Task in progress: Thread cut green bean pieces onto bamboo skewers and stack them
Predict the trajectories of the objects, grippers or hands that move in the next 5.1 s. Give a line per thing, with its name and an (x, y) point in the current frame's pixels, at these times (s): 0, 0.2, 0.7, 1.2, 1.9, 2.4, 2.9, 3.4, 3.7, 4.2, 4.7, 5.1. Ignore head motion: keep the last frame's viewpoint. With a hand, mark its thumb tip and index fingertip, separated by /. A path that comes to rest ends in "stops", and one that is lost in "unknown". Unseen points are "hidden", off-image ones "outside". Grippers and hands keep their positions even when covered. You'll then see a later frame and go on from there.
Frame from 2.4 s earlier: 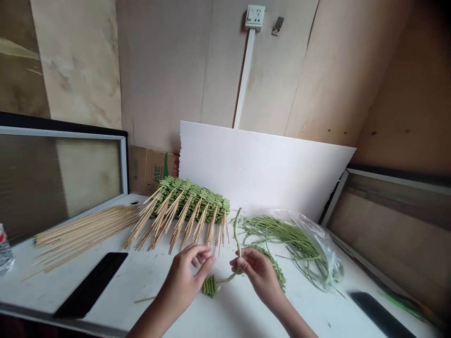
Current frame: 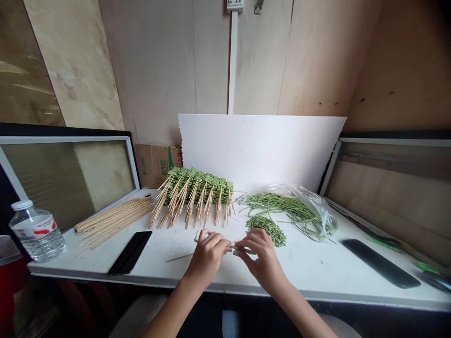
long green bean: (227, 247) (227, 249) (227, 246) (231, 251) (231, 251) (232, 251) (217, 246) (221, 243) (215, 243) (217, 249) (220, 250) (228, 255)
short green bean piece: hidden hidden hidden hidden hidden hidden (258, 234) (257, 252) (257, 252) hidden hidden hidden
left hand: (226, 243)/(233, 248) (228, 244)/(236, 248) (227, 242)/(230, 247) (230, 250)/(236, 257) (228, 249)/(233, 257) (236, 249)/(237, 254) (227, 243)/(230, 251) (224, 240)/(232, 240) (224, 244)/(232, 237) (231, 253)/(238, 246) (231, 251)/(234, 260) (232, 256)/(235, 268)
right hand: (236, 249)/(235, 246) (237, 248)/(234, 247) (236, 248)/(236, 246) (237, 250)/(238, 254) (241, 250)/(241, 248) (240, 252)/(237, 248) (259, 234)/(256, 239) (255, 252)/(254, 251) (259, 236)/(253, 238) (240, 252)/(237, 249) (239, 255)/(235, 254) (239, 258)/(239, 261)

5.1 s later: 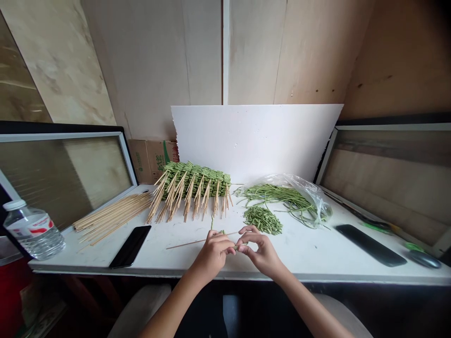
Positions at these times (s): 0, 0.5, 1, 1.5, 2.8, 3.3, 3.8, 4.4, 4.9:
long green bean: (225, 244) (234, 248) (231, 235) (232, 235) (233, 237) (237, 239) (230, 251) (228, 254) (226, 254)
left hand: (230, 245)/(233, 256) (234, 247)/(237, 257) (229, 239)/(232, 242) (227, 236)/(231, 239) (229, 236)/(233, 239) (234, 239)/(237, 242) (234, 241)/(236, 250) (235, 239)/(238, 248) (237, 243)/(236, 247)
right hand: (237, 246)/(236, 249) (238, 247)/(237, 248) (243, 233)/(241, 232) (245, 237)/(242, 232) (251, 233)/(244, 235) (252, 237)/(246, 239) (248, 239)/(244, 237) (247, 237)/(246, 236) (249, 236)/(246, 235)

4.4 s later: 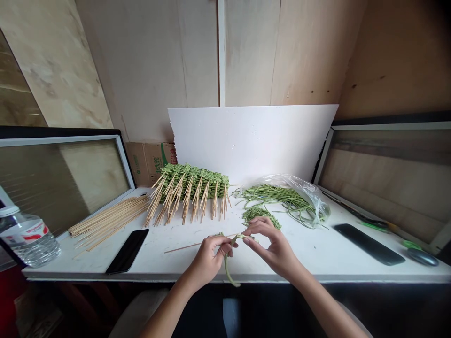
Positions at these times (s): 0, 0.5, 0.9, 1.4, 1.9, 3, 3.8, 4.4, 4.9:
long green bean: (226, 257) (224, 257) (220, 251) (219, 252) (206, 248) (199, 241) stops
left hand: (233, 241)/(236, 250) (235, 246)/(234, 250) (233, 246)/(233, 261) (232, 247)/(230, 263) (219, 235)/(222, 243) (211, 236)/(212, 235) (202, 236)/(207, 237) stops
right hand: (245, 239)/(244, 238) (247, 238)/(244, 237) (248, 237)/(245, 236) (247, 238)/(244, 239) (259, 225)/(259, 226) (267, 251)/(262, 246) unknown

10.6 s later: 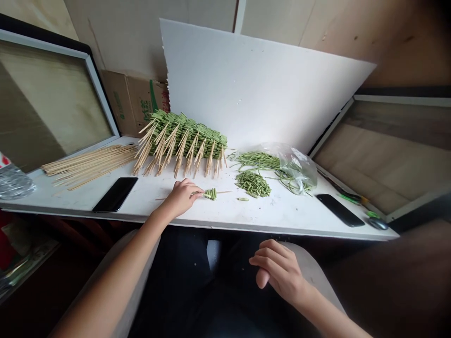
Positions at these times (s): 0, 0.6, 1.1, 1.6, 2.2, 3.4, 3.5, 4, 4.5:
right hand: (251, 273)/(250, 265) (280, 229)/(269, 229) (270, 240)/(261, 238) (267, 241)/(257, 239) (268, 239)/(257, 239) (267, 243)/(254, 237) (267, 243)/(254, 237) (268, 244)/(255, 237) (271, 241)/(256, 237)

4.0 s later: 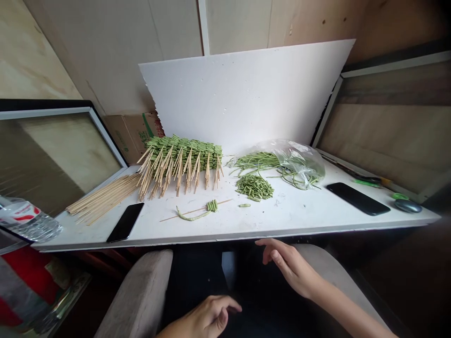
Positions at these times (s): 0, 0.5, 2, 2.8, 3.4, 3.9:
left hand: (229, 311)/(239, 307) (210, 272)/(223, 284) (220, 315)/outside (210, 289)/(242, 295) (212, 275)/(238, 283) (204, 265)/(212, 256)
right hand: (271, 251)/(258, 245) (274, 247)/(260, 244) (281, 254)/(256, 242) (283, 252)/(258, 238) (285, 250)/(260, 236) (288, 248)/(262, 234)

